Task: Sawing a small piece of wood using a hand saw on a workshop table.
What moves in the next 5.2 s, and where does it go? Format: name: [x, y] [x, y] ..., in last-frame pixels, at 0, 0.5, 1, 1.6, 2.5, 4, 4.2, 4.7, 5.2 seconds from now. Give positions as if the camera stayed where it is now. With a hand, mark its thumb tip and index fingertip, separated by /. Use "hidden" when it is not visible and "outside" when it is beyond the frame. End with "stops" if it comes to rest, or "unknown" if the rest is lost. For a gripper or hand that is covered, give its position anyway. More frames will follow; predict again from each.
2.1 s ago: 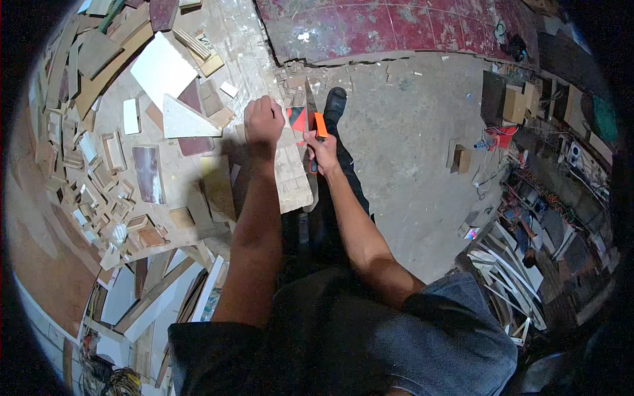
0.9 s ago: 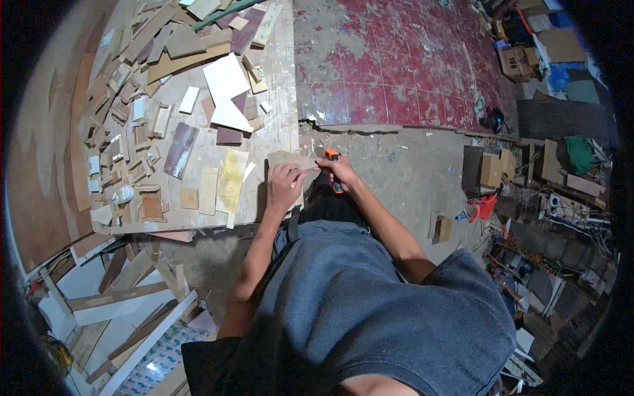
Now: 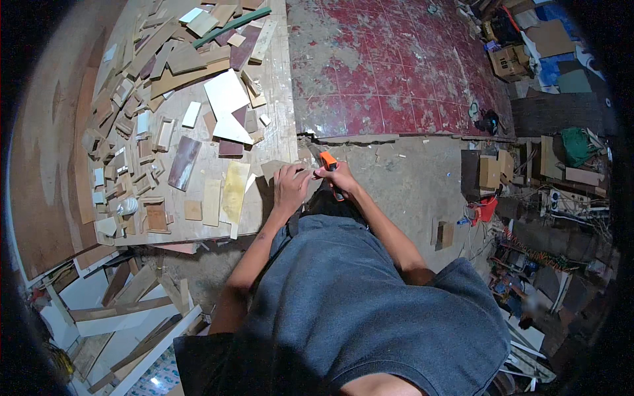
hand saw with orange handle: [326, 160] [328, 163] [329, 165] [333, 166] [330, 165] [320, 175] stops
small pointed plywood piece: [287, 168] [289, 174] [292, 175] [293, 177] [302, 188] [304, 207] [305, 207] [304, 204] [301, 211]
left hand: [309, 179]/[309, 173] [310, 179]/[306, 175] [309, 181]/[308, 178] [313, 183]/[310, 177] [312, 184]/[309, 173] [311, 199]/[304, 200] [312, 198]/[305, 199] [313, 193]/[310, 192] [312, 201]/[313, 201]
right hand: [316, 173]/[321, 176] [316, 174]/[320, 179] [317, 176]/[322, 180] [320, 175]/[325, 179] [320, 181]/[323, 180] [322, 201]/[323, 196] stops

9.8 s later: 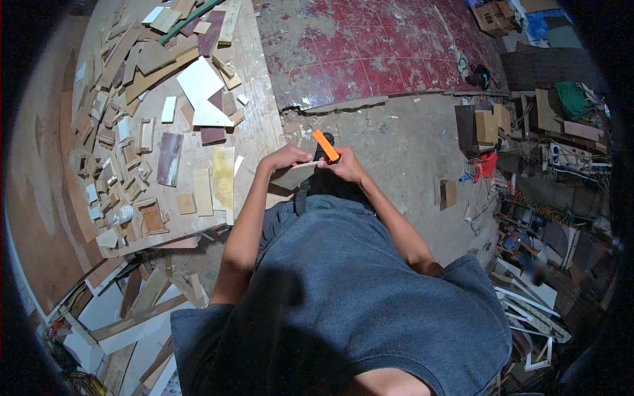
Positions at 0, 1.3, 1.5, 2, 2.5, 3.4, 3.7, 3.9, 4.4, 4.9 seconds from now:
hand saw with orange handle: [319, 137] [321, 147] [313, 147] [310, 143] [309, 146] [309, 145] [310, 145] [308, 145] [323, 143] [303, 147]
small pointed plywood piece: [294, 175] [294, 153] [291, 151] [287, 151] [285, 155] [286, 154] [286, 154] [286, 155] [288, 155] [258, 154]
left hand: [313, 156]/[309, 162] [298, 145]/[295, 142] [293, 141]/[291, 136] [281, 136]/[277, 125] [283, 133]/[281, 126] [280, 131]/[278, 125] stops
right hand: [320, 165]/[325, 162] [308, 149]/[312, 152] [302, 150]/[305, 153] [299, 149]/[302, 153] [298, 154]/[301, 159] [299, 153]/[300, 157] [299, 153]/[301, 156] [299, 155]/[300, 157] [311, 155]/[322, 162] [300, 170]/[313, 175]

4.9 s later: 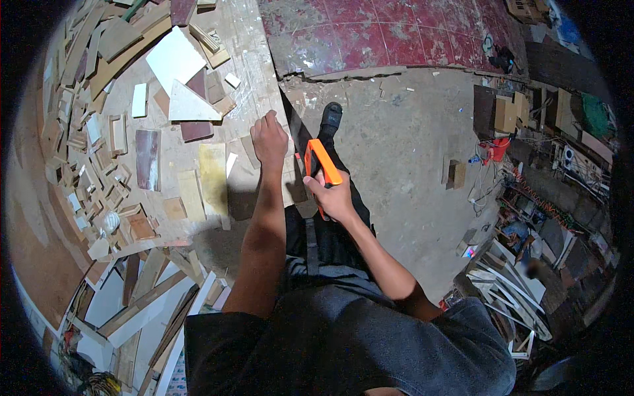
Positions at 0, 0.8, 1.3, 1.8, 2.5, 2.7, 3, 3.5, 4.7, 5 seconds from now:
hand saw with orange handle: [309, 148] [301, 150] [300, 149] [299, 142] [296, 149] [296, 172] [301, 171] [298, 146] [305, 170] [304, 175]
right hand: [306, 179]/[322, 187] [297, 184]/[314, 189] [294, 182]/[310, 186] [290, 181]/[306, 189] [290, 190]/[304, 198] [291, 214]/[306, 220] [292, 215]/[306, 216] [302, 182]/[304, 170] [308, 200]/[309, 195] [307, 204]/[308, 203]

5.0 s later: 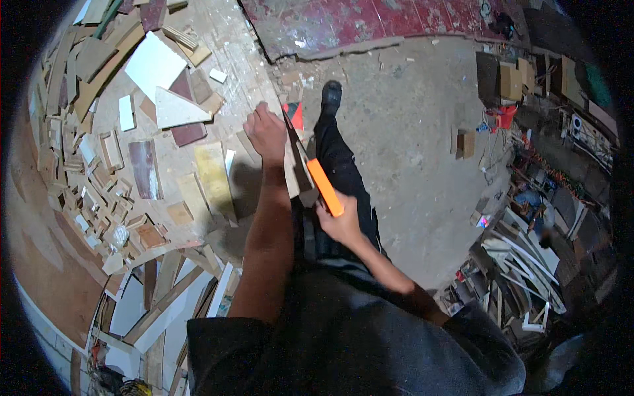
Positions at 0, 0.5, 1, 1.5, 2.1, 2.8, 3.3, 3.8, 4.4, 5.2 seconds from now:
hand saw with orange handle: [310, 163] [304, 131] [311, 154] [310, 141] [305, 143] [314, 152] [307, 134] [300, 108] [323, 151] [306, 122]
small pointed plywood piece: [247, 143] [252, 140] [250, 142] [252, 138] [250, 139] [251, 141] [250, 142] [252, 140] [254, 139] [290, 136]
right hand: [315, 194]/[316, 193] [310, 168]/[314, 171] [318, 194]/[323, 196] [317, 181]/[320, 184] [311, 182]/[317, 186] [318, 184]/[323, 188] [310, 163]/[318, 161] [278, 83]/[294, 98] [323, 183]/[329, 180] [306, 135]/[308, 139]

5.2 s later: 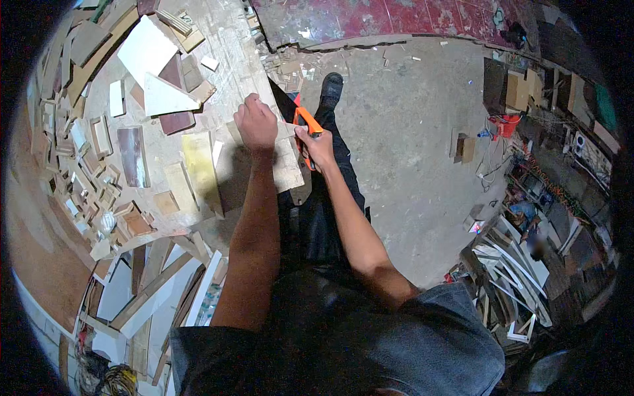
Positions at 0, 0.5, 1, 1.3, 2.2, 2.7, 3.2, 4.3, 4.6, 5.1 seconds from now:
hand saw with orange handle: [298, 115] [299, 112] [332, 125] [305, 125] [293, 129] [298, 131] [290, 136] [306, 153] [297, 145] [299, 161]
small pointed plywood piece: [280, 130] [282, 129] [284, 128] [241, 133] stops
right hand: [298, 128]/[300, 133] [298, 127]/[296, 134] [318, 158]/[336, 168] [301, 159]/[323, 167] [292, 153]/[309, 165] [295, 152]/[312, 158] [295, 155]/[304, 147] [308, 182]/[311, 167] [303, 175]/[307, 164] [298, 200]/[303, 188]

